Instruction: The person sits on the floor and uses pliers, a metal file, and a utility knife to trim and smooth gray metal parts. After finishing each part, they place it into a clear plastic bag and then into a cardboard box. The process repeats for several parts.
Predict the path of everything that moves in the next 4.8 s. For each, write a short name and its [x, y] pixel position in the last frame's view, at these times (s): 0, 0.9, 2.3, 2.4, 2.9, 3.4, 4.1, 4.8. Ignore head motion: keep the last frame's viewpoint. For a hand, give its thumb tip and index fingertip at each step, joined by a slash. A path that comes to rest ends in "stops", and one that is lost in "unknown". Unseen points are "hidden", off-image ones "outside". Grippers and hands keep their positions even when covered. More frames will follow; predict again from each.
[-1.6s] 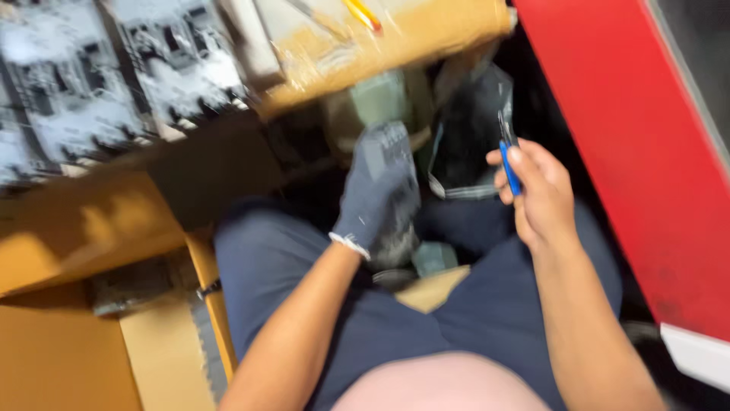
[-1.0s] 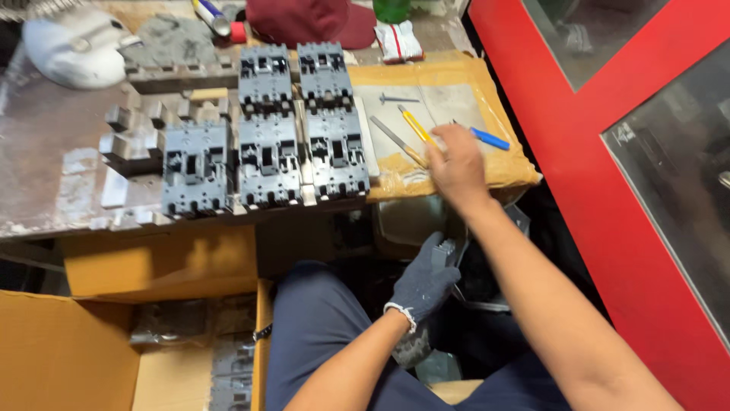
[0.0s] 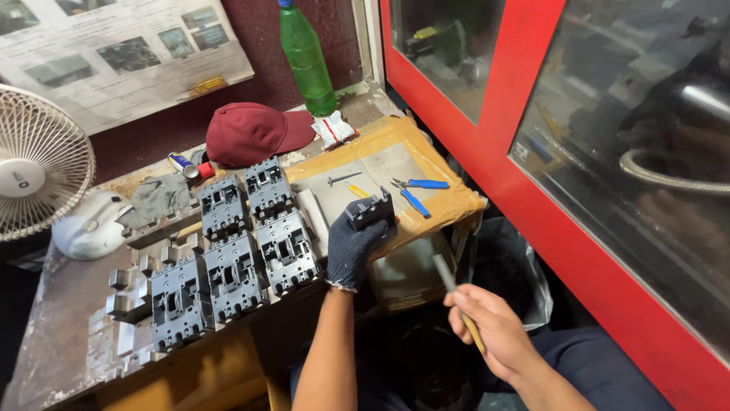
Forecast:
metal file with wooden handle: [459, 300] [397, 268] [536, 254] [499, 265] [399, 265] hidden hidden [449, 311]
gray molded housing part: [371, 211] [368, 221] [390, 231] [364, 203] [370, 219] [365, 214] stops
left hand: [384, 223]/[381, 203] [378, 238]/[380, 215] [406, 247]/[394, 218] [381, 214]/[376, 196] [378, 228]/[375, 204] [379, 232]/[374, 205] [379, 232]/[371, 206] [373, 220]/[362, 196]
right hand: [460, 294]/[449, 303] [396, 269]/[398, 283] [531, 259]/[519, 268] [503, 267]/[490, 280] [407, 272]/[405, 289] [384, 250]/[384, 259] [390, 257]/[390, 271] [462, 324]/[461, 340]

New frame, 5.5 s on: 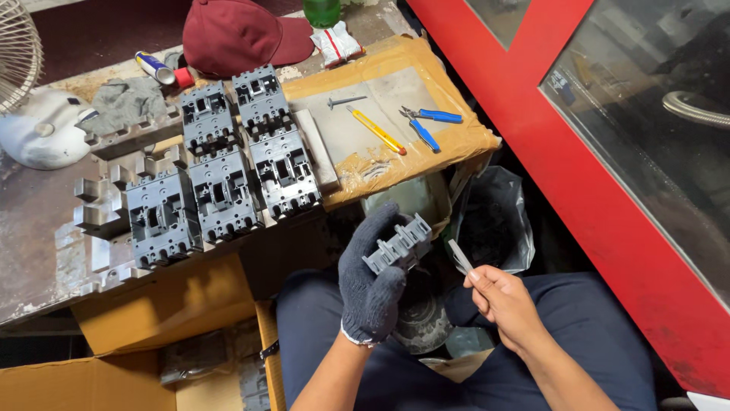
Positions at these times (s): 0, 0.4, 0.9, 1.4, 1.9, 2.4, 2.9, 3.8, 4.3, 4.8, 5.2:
metal file with wooden handle: [465, 263] [451, 229] [366, 134] [368, 140] stops
yellow utility knife: [376, 130] [376, 130] [376, 130] [449, 167] [492, 272] [472, 296] [441, 296] [438, 302] [434, 309] [427, 311] [428, 327]
gray molded housing part: [399, 245] [405, 248] [428, 244] [429, 261] [445, 281] [407, 266] [413, 266] [413, 270] [401, 269] [398, 269] [392, 261]
left hand: [400, 270]/[390, 209] [408, 252]/[396, 226] [434, 248]/[417, 241] [422, 237]/[421, 228] [408, 242]/[434, 239] [385, 254]/[408, 227] [396, 258]/[414, 226] [396, 261]/[408, 224] [371, 242]/[394, 228] [368, 243]/[390, 229] [357, 241]/[383, 226]
right hand: [474, 273]/[467, 287] [461, 244]/[452, 247] [382, 134]/[384, 119] [459, 180]/[452, 175] [464, 288]/[470, 275] [455, 308]/[454, 290] [438, 313]/[452, 319] [433, 318]/[442, 317] [429, 316]/[430, 313] [422, 319]/[427, 318] [413, 332]/[414, 331]

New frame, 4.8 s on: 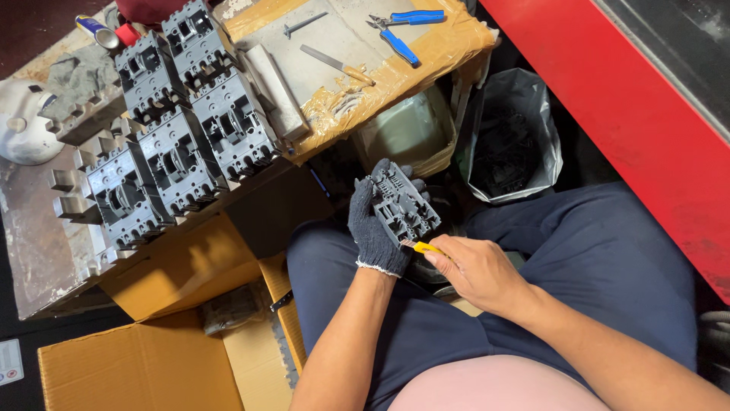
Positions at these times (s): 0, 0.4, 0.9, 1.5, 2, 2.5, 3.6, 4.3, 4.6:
yellow utility knife: [429, 249] [431, 265] [428, 262] [424, 254] [414, 252] [438, 220] [454, 221] [481, 208] [491, 196]
gray molded housing part: [401, 205] [394, 198] [391, 199] [389, 200] [386, 201] [384, 199] [382, 200] [407, 221] [451, 246]
left hand: [364, 183]/[387, 164] [352, 183]/[379, 162] [358, 183]/[375, 159] [354, 185]/[371, 159] [351, 186]/[374, 165] [343, 185]/[369, 162] [344, 187]/[370, 162] [359, 181]/[425, 172] [432, 222]/[463, 200]
right hand: [430, 256]/[436, 253] [421, 269]/[424, 267] [421, 268]/[427, 258] [421, 267]/[425, 254] [416, 269]/[420, 251] [442, 232]/[444, 211] [441, 224]/[442, 224] [455, 224]/[448, 197] [467, 209]/[469, 188]

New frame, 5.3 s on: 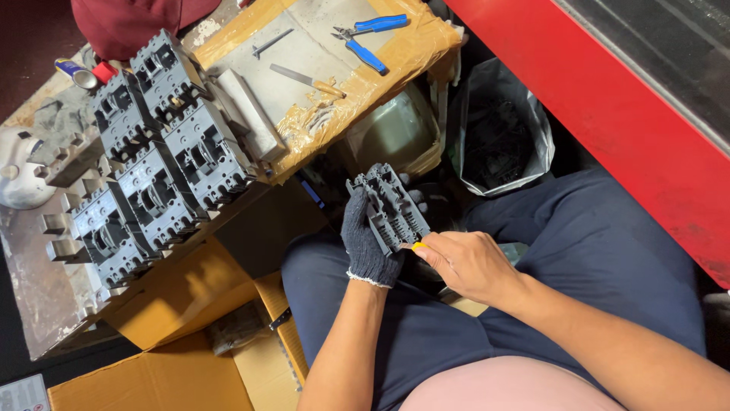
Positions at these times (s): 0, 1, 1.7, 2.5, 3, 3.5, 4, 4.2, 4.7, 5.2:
yellow utility knife: [419, 245] [427, 229] [439, 211] [428, 236] [426, 236] [458, 224] [459, 222] [456, 223] [433, 231] [424, 227]
gray molded housing part: [390, 209] [378, 206] [375, 205] [376, 206] [377, 206] [375, 205] [380, 208] [382, 206] [392, 207] [407, 209]
left hand: [358, 192]/[390, 176] [348, 194]/[375, 171] [352, 197]/[364, 171] [352, 198]/[371, 173] [352, 199]/[370, 173] [353, 204]/[370, 171] [355, 208]/[366, 160] [359, 211]/[368, 159] [378, 210]/[381, 160] [396, 218]/[398, 165]
right hand: [421, 250]/[429, 249] [439, 236]/[425, 221] [446, 217]/[434, 213] [432, 243]/[424, 227] [430, 242]/[423, 228] [441, 230]/[439, 219] [448, 232]/[440, 204] [454, 232]/[438, 202] [439, 245]/[427, 217] [428, 244]/[439, 243]

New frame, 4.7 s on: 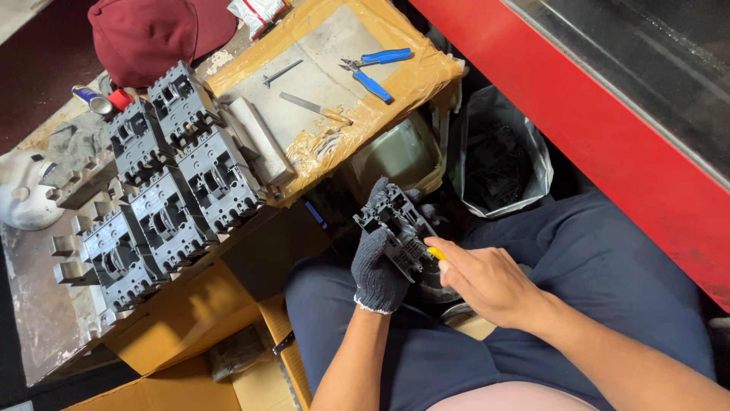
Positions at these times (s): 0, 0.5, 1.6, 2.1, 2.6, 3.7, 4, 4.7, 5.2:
yellow utility knife: [437, 253] [428, 250] [484, 218] [470, 213] [463, 214] [459, 230] [452, 236] [463, 200] [336, 93]
gray molded housing part: [398, 231] [412, 233] [285, 181] [105, 153] [121, 169] [94, 176] stops
gray molded housing part: [121, 258] [121, 258] [121, 258] [121, 258] [121, 258] [121, 258] [116, 246] [234, 244] [401, 277]
left hand: [384, 233]/[386, 184] [401, 241]/[402, 188] [329, 211]/[236, 119] [98, 131]/[92, 129] [110, 125]/[108, 138] [125, 185]/[101, 195] [134, 229]/[93, 235] [266, 247]/[225, 206] [464, 265]/[465, 260]
right hand: [443, 268]/[430, 240] [432, 266]/[442, 265] [477, 205]/[474, 211] [469, 210]/[467, 212] [468, 217]/[466, 217] [467, 235]/[468, 222] [458, 239]/[459, 228] [479, 207]/[470, 196] [435, 128]/[422, 126]

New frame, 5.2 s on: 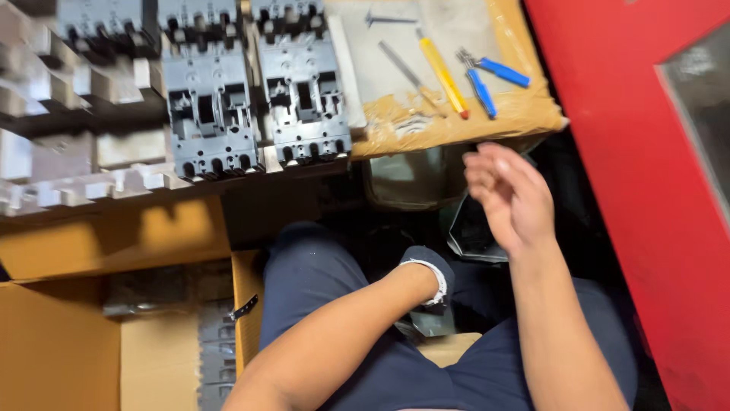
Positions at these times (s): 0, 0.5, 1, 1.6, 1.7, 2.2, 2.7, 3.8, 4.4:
gray molded housing part: [413, 287] [453, 332] [449, 335] [490, 303] [456, 244] [429, 281] [425, 260] [452, 337] [426, 308]
clear plastic bag: hidden hidden hidden [470, 186] [478, 198] [464, 245] [444, 256] [478, 237] [447, 244]
left hand: [443, 297]/[440, 291] [464, 317]/[464, 307] [465, 312]/[463, 295] [459, 271]/[453, 259] [449, 220]/[458, 224] [421, 275]/[437, 263] [422, 265]/[436, 245] [456, 327]/[473, 303] [432, 288]/[433, 280]
right hand: [502, 165]/[486, 155] [434, 157]/[434, 144] [427, 158]/[431, 144] [491, 180]/[488, 191] [502, 203]/[499, 218] [498, 255]/[493, 266] [458, 263]/[446, 261] [496, 233]/[479, 253] [468, 245]/[450, 244]

